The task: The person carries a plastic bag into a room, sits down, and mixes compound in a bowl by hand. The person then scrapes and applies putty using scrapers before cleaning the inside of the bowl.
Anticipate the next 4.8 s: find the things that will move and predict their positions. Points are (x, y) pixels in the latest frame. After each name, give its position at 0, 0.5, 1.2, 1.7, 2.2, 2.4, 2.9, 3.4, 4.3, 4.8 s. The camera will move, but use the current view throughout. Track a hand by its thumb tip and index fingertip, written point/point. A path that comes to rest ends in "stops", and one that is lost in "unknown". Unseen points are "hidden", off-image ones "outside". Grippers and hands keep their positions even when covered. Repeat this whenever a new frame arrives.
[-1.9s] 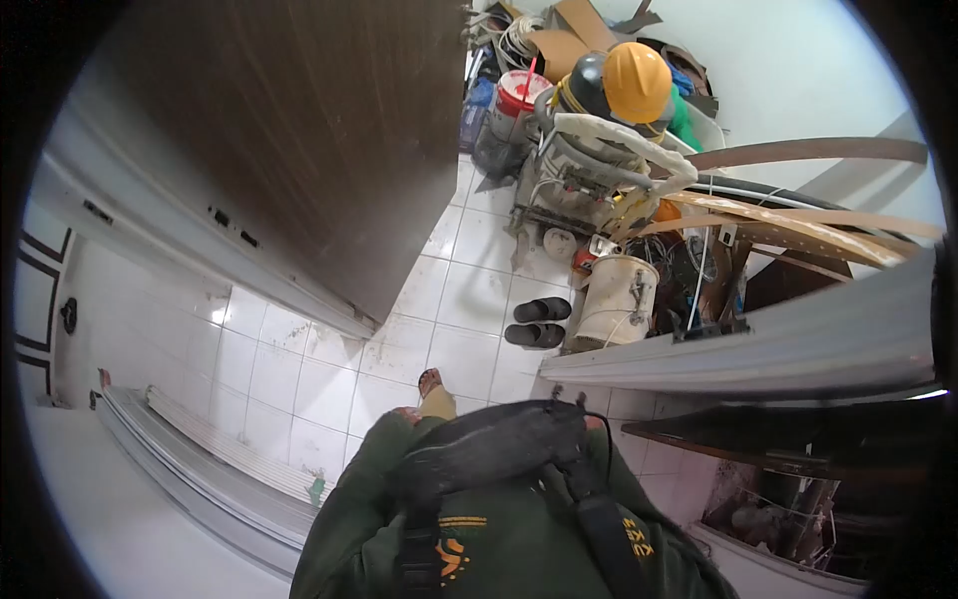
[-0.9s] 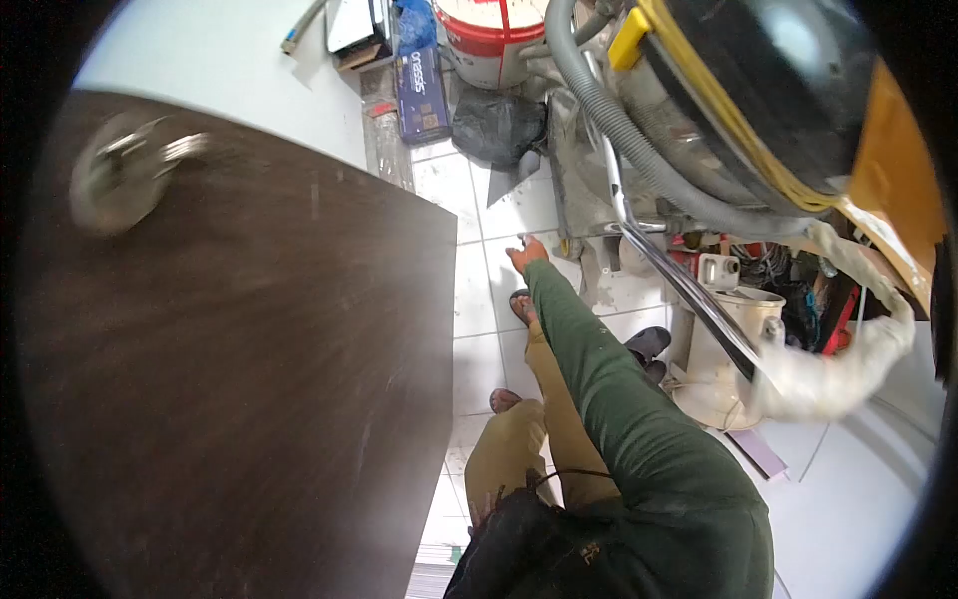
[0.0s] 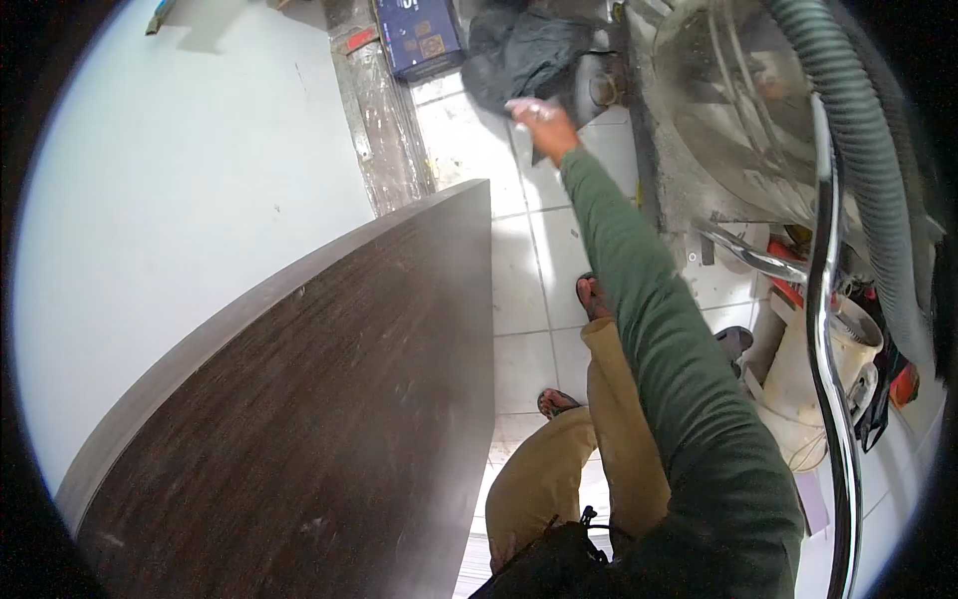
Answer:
black plastic bag: (524, 57) (508, 149) outside outside outside outside outside (373, 587) (283, 550) (269, 536)
left hand: (516, 503)/(498, 484) (503, 528)/(484, 506) outside outside outside outside outside (380, 596)/(382, 593) (288, 561)/(290, 558) (258, 532)/(260, 531)
right hand: (517, 114)/(513, 104) (562, 215)/(562, 205) outside outside (524, 596)/(525, 590) outside (392, 552)/(391, 545) (311, 536)/(311, 531) (212, 487)/(210, 484) (196, 483)/(197, 479)

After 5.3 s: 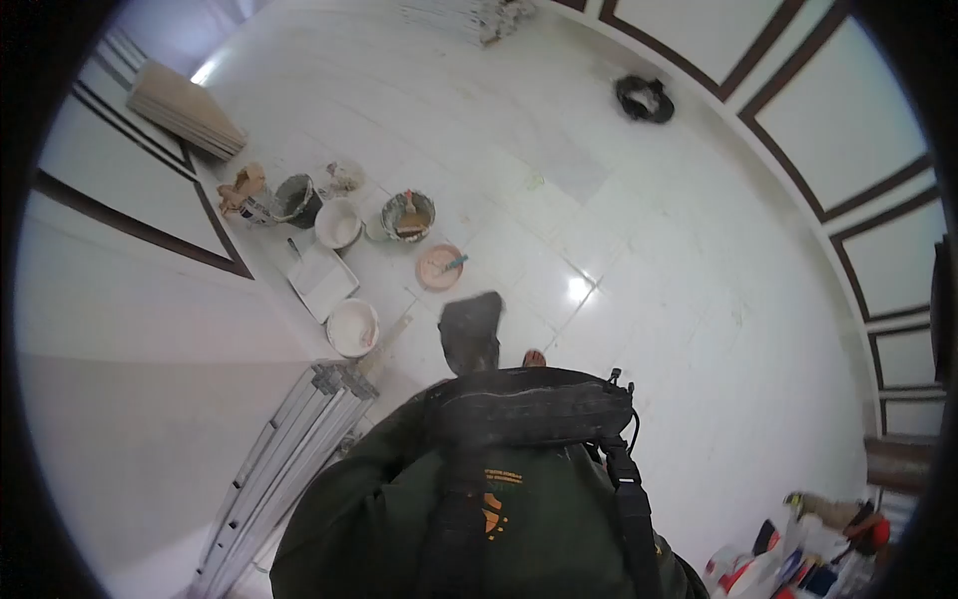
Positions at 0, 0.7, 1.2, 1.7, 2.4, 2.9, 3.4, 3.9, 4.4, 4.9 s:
black plastic bag: (472, 332) (538, 204) (469, 167) (469, 172) (518, 241) (497, 293) (489, 307) (495, 297) (491, 299) (495, 307)
blue-handled scraper: (451, 265) (451, 265) (451, 265) (451, 265) (451, 265) (451, 265) (459, 264) (446, 271) (429, 262) (422, 265)
left hand: (462, 386)/(461, 383) (499, 228)/(500, 232) (462, 185)/(464, 190) (497, 144)/(498, 149) (507, 259)/(514, 267) (500, 300)/(493, 309) (511, 316)/(505, 316) (508, 293)/(503, 294) (507, 304)/(501, 305) (517, 302)/(507, 310)
right hand: (607, 446)/(605, 445) (632, 205)/(634, 213) (540, 125)/(544, 132) (486, 84)/(490, 90) (451, 173)/(447, 180) (467, 272)/(464, 284) (445, 270)/(438, 275) (463, 268)/(456, 274) (442, 254)/(432, 249) (443, 264)/(441, 264)

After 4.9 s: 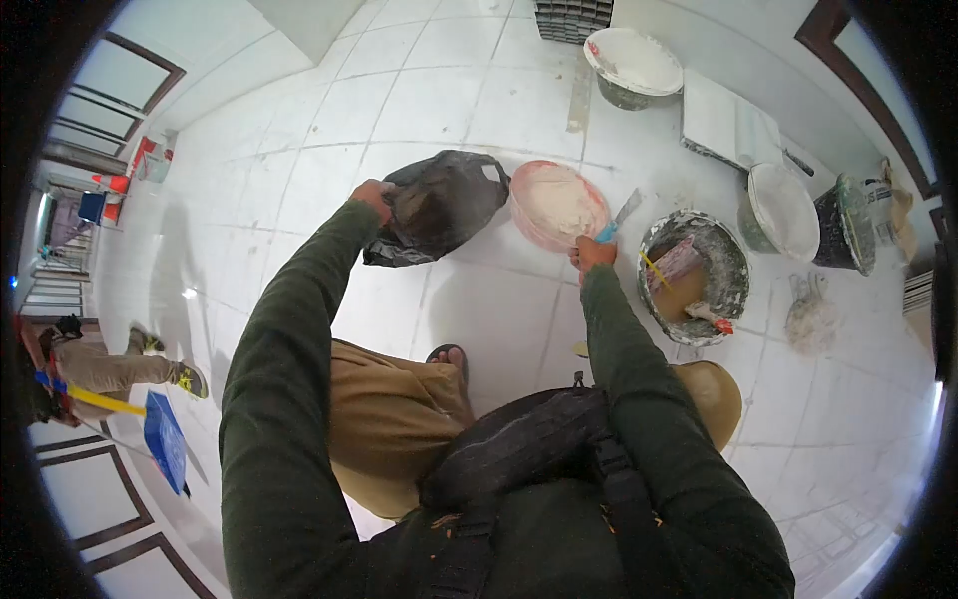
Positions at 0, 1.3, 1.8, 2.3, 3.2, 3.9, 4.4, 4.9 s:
black plastic bag: (437, 205) (474, 247) (463, 252) (462, 244) (464, 245) (458, 231) stops
pink plastic bowl: (558, 207) (493, 193) (448, 201) (444, 174) (491, 156) (549, 122) (549, 216) (559, 246)
blue-handled scraper: (617, 220) (505, 157) (445, 213) (460, 188) (573, 153) (682, 87) (614, 172) (588, 248)
left hand: (379, 208)/(395, 190) (464, 241)/(461, 208) (438, 251)/(439, 234) (433, 250)/(435, 237) (425, 243)/(425, 229) (474, 59)/(505, 53) (504, 194)/(503, 186) (521, 230)/(512, 223)
right hand: (581, 238)/(584, 240) (515, 208)/(527, 174) (476, 233)/(472, 205) (477, 216)/(473, 187) (530, 184)/(540, 163) (640, 127)/(637, 114) (608, 193)/(616, 188) (591, 271)/(595, 264)

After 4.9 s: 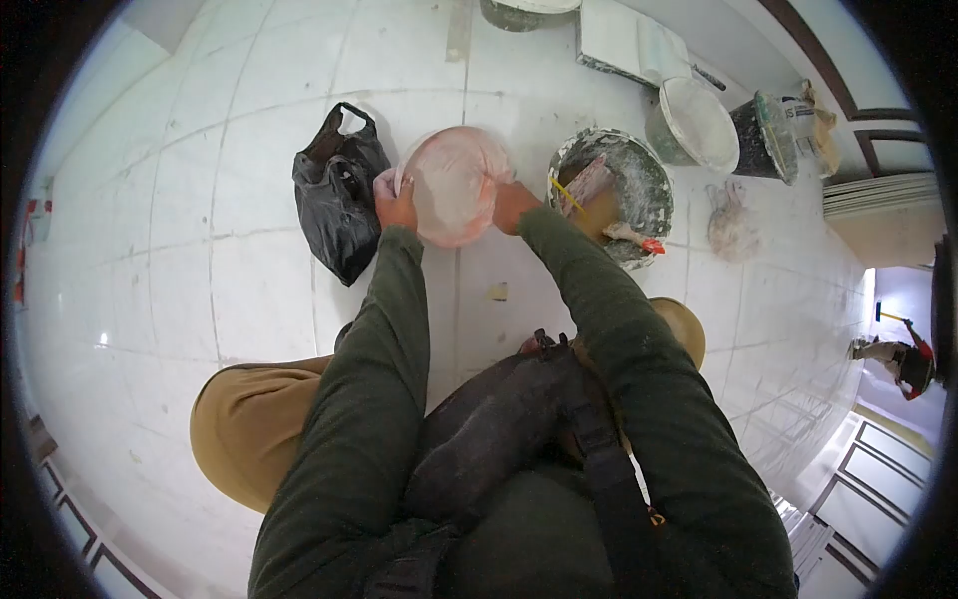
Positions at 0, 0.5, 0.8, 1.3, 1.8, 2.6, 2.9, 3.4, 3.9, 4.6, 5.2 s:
pink plastic bowl: (455, 186) (455, 182) (455, 184) (455, 170) (453, 176) (457, 182) (445, 191) (466, 166) (454, 173) (462, 174) (470, 168)
blue-handled scraper: (488, 183) (478, 199) (491, 181) (501, 200) (484, 208) (499, 198) (474, 239) (504, 183) (479, 214) (488, 218) (505, 197)
left hand: (409, 177)/(398, 171) (409, 174)/(396, 173) (406, 176)/(396, 173) (407, 173)/(397, 160) (405, 186)/(398, 172) (414, 167)/(406, 156) (389, 182)/(388, 173) (415, 172)/(407, 153) (403, 181)/(396, 163) (408, 188)/(406, 175) (429, 186)/(419, 176)
right hand: (496, 207)/(498, 199) (491, 224)/(488, 216) (504, 214)/(510, 203) (516, 203)/(523, 197) (491, 226)/(497, 219) (506, 221)/(511, 217) (474, 247)/(478, 244) (514, 203)/(518, 198) (482, 231)/(485, 227) (487, 235)/(489, 227) (514, 217)/(519, 212)

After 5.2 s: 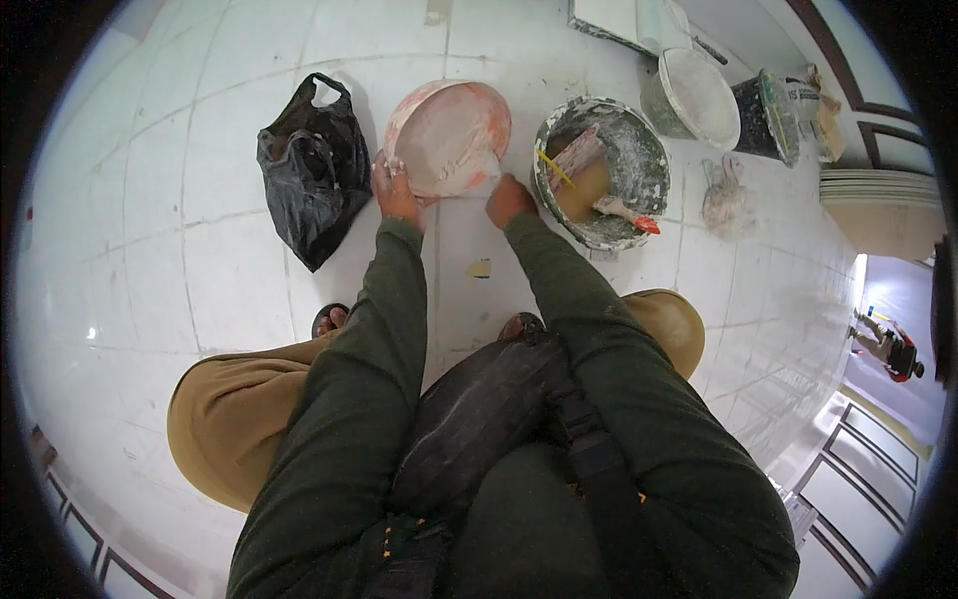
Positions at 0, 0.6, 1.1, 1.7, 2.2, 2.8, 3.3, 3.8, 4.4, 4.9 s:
pink plastic bowl: (448, 139) (442, 141) (428, 151) (443, 144) (442, 143) (434, 168) (457, 202) (452, 164) (448, 185) (450, 188)
blue-handled scraper: (486, 169) (495, 155) (426, 222) (476, 178) (430, 200) (441, 165) (436, 166) (431, 167) (411, 186) (432, 232)
left hand: (401, 161)/(391, 150) (383, 164)/(392, 154) (366, 186)/(380, 172) (379, 170)/(386, 155) (384, 168)/(384, 157) (380, 140)/(389, 127) (410, 167)/(410, 164) (414, 125)/(412, 115) (402, 170)/(395, 161) (396, 169)/(392, 159)
right hand: (496, 190)/(502, 184) (495, 184)/(502, 180) (425, 227)/(427, 233) (477, 198)/(480, 197) (429, 211)/(434, 221) (442, 172)/(447, 159) (422, 243)/(431, 243) (439, 184)/(430, 156) (422, 199)/(429, 196) (444, 233)/(444, 225)

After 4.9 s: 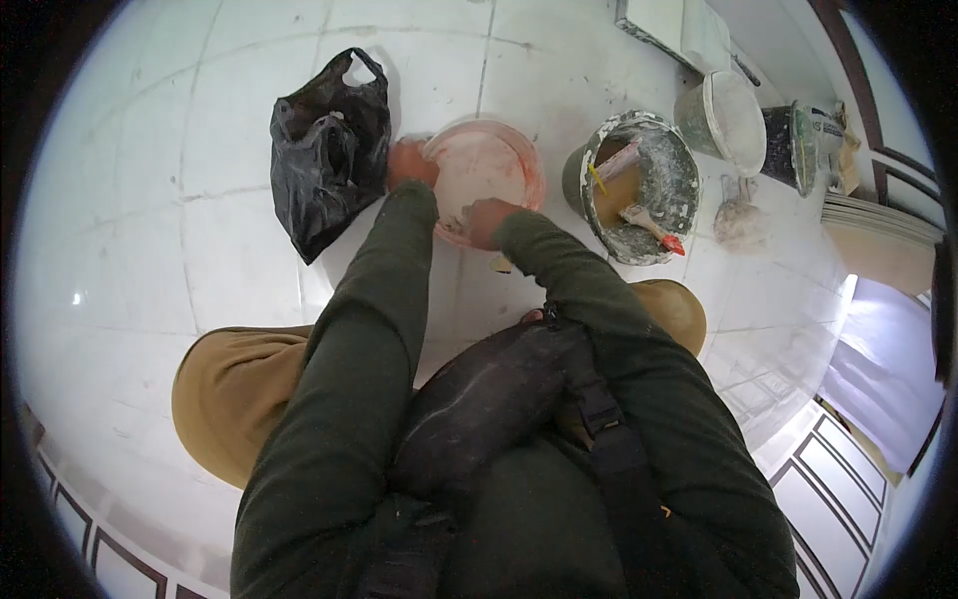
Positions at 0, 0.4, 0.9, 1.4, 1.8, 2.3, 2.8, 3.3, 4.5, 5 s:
pink plastic bowl: (482, 180) (480, 179) (483, 177) (488, 180) (486, 183) (485, 188) (485, 164) (490, 169) (511, 166) (494, 160)
blue-handled scraper: (461, 225) (489, 181) (482, 206) (476, 229) (478, 231) (490, 226) (517, 161) (505, 216) (514, 240) (517, 219)
left hand: (428, 153)/(423, 142) (426, 150)/(421, 141) (429, 149)/(422, 141) (435, 148)/(429, 141) (442, 144)/(429, 137) (441, 146)/(433, 136) (430, 140)/(431, 119) (428, 148)/(434, 120) (464, 136)/(468, 114) (449, 131)/(439, 115)
right hand: (474, 227)/(473, 218) (480, 192)/(481, 188) (486, 242)/(484, 237) (492, 233)/(494, 230) (497, 233)/(497, 228) (510, 235)/(512, 234) (510, 170)/(520, 165) (493, 203)/(496, 194) (493, 219)/(483, 227) (507, 194)/(506, 207)

